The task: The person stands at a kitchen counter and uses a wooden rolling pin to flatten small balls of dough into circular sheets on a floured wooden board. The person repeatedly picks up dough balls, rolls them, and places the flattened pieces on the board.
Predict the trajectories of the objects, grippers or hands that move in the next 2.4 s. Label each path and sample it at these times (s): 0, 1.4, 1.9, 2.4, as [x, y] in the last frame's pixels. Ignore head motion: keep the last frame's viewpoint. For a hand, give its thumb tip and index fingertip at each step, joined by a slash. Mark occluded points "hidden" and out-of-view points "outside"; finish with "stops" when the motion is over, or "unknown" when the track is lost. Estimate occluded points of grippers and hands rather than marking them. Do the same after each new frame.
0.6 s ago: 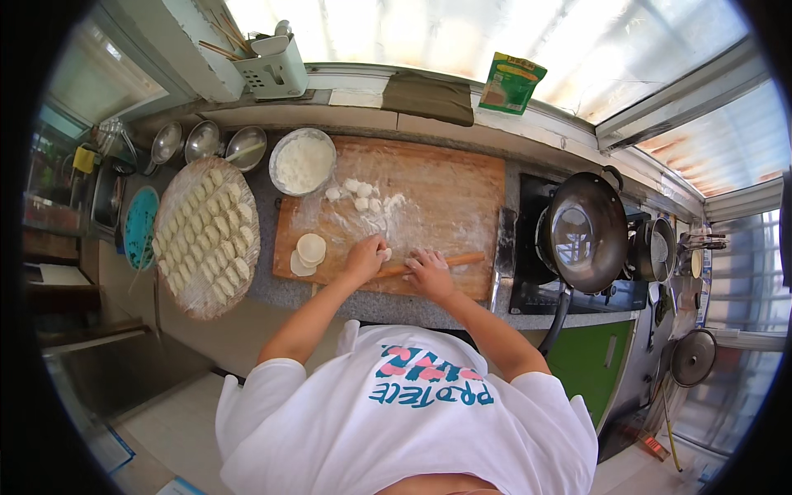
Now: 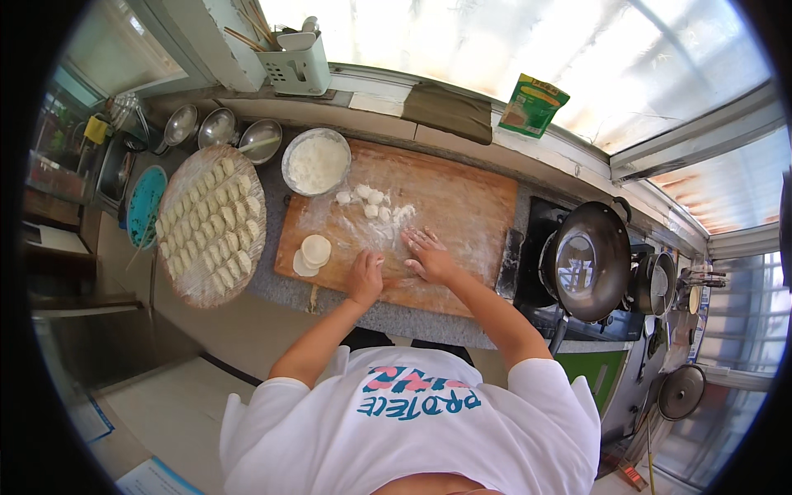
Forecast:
small piece of white dough: hidden [371, 244] [394, 269] [396, 264]
left hand: [380, 263]/[380, 257] [371, 245]/[370, 237] [394, 270]/[399, 264] [391, 259]/[390, 255]
right hand: [405, 260]/[407, 228] [401, 301]/[398, 285] [416, 294]/[411, 279] [402, 282]/[417, 247]

